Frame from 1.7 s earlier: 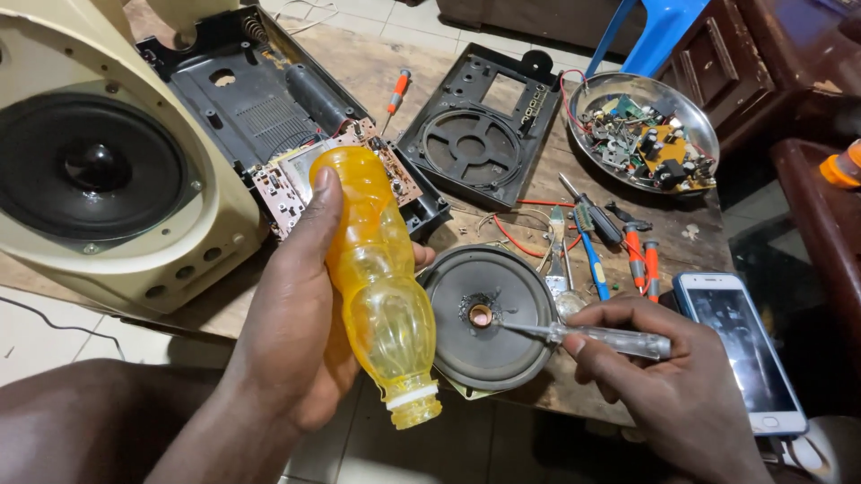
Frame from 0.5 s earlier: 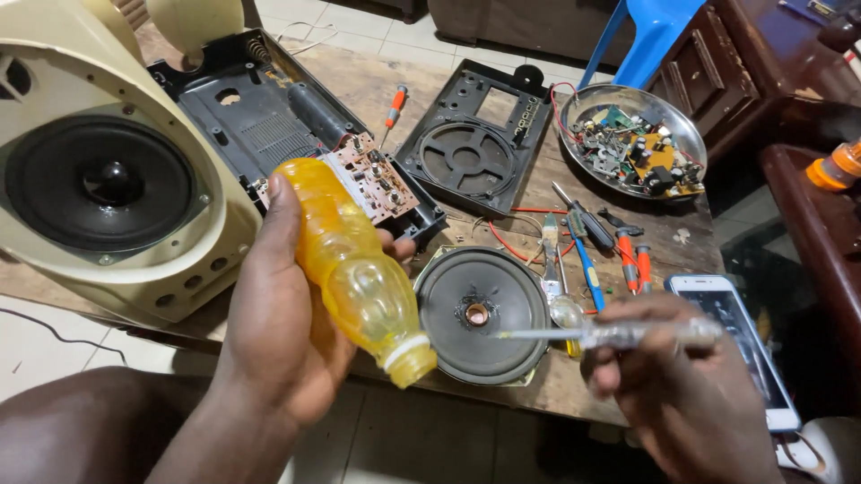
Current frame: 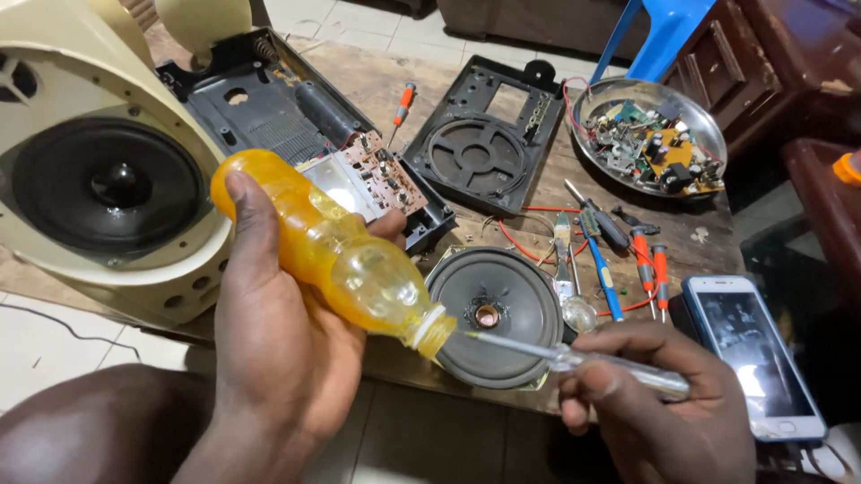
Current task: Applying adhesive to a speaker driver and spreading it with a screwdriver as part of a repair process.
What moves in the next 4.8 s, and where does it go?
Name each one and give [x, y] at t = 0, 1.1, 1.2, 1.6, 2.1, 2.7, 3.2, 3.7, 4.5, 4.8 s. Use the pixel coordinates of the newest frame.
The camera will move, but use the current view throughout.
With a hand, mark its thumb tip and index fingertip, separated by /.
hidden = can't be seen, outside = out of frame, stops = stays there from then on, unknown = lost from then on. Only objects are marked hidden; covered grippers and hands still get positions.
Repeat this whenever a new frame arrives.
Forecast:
plastic bottle of yellow glue: [330, 253] [366, 254] [378, 261] [366, 252] [273, 221] [249, 209] [362, 273] [369, 274] [384, 289] [387, 291]
clear-handled tester screwdriver: [576, 360] [539, 359] [528, 366] [522, 357] [534, 339] [606, 317] [584, 346] [580, 353] [579, 359] [569, 363]
left hand: [230, 184]/[307, 164] [276, 189]/[337, 169] [282, 191]/[341, 171] [282, 188]/[336, 171] [170, 166]/[241, 144] [124, 161]/[213, 125] [270, 197]/[351, 197] [273, 196]/[361, 204] [305, 204]/[372, 201] [311, 202]/[373, 202]
right hand: [586, 371]/[581, 351] [565, 353]/[547, 344] [559, 352]/[540, 342] [550, 350]/[528, 342] [555, 345]/[544, 328] [604, 335]/[611, 325] [579, 340]/[586, 338] [574, 353]/[581, 347] [579, 359]/[589, 351] [569, 357]/[576, 356]

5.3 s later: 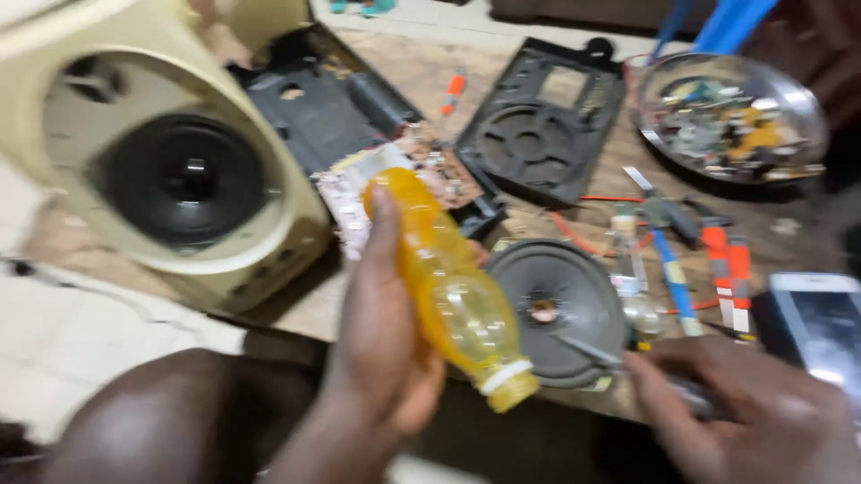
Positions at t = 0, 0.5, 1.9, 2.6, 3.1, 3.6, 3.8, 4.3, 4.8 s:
clear-handled tester screwdriver: [632, 370] [629, 368] [600, 380] [595, 380] [617, 365] [625, 376] [616, 372] [658, 313] [646, 296]
left hand: [368, 196]/[435, 198] [376, 197]/[430, 188] [371, 186]/[440, 200] [366, 187]/[438, 194] [374, 191]/[439, 196] [372, 189]/[445, 206] [373, 185]/[448, 207] [379, 185]/[448, 198] [377, 175]/[445, 197]
right hand: [635, 360]/[644, 355] [637, 360]/[639, 360] [612, 399]/[599, 357] [607, 405]/[591, 358] [624, 404]/[610, 347] [628, 391]/[615, 348] [618, 387]/[604, 349] [652, 326]/[647, 294] [641, 311]/[632, 300]

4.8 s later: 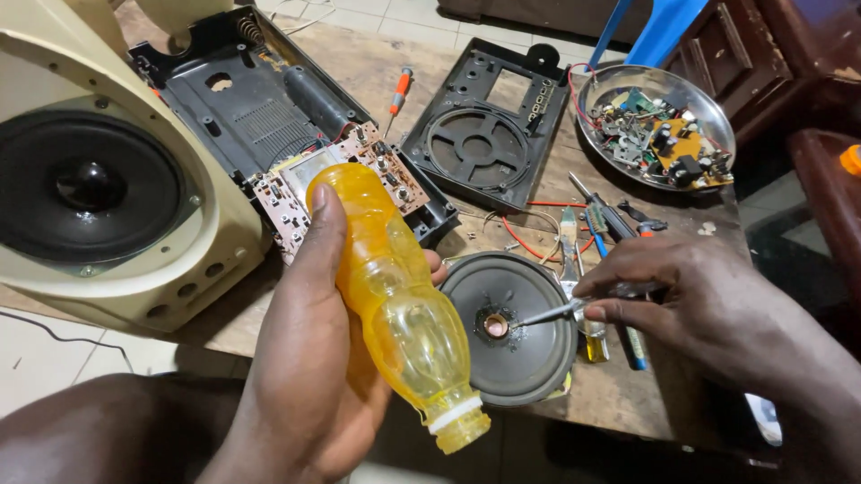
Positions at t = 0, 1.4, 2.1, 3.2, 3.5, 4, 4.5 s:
plastic bottle of yellow glue: [396, 301] [359, 262] [540, 307] [650, 389] [544, 428] [544, 424] [546, 389]
clear-handled tester screwdriver: [584, 305] [629, 291] [755, 327] [786, 311] [633, 328] [614, 329] [610, 365]
small white bottle cap: hidden [376, 349] hidden [387, 287] [449, 293] [503, 330] [500, 344]
left hand: [308, 189]/[385, 211] [272, 179]/[340, 172] [440, 258]/[421, 222] [397, 316]/[392, 294] [448, 314]/[471, 254] [467, 359]/[545, 318] [479, 348]/[539, 311]
right hand: [579, 320]/[571, 309] [641, 295]/[627, 299] [577, 417]/[639, 338] [733, 378]/[670, 309] [553, 414]/[593, 390] [528, 399]/[590, 380] [500, 422]/[566, 355]

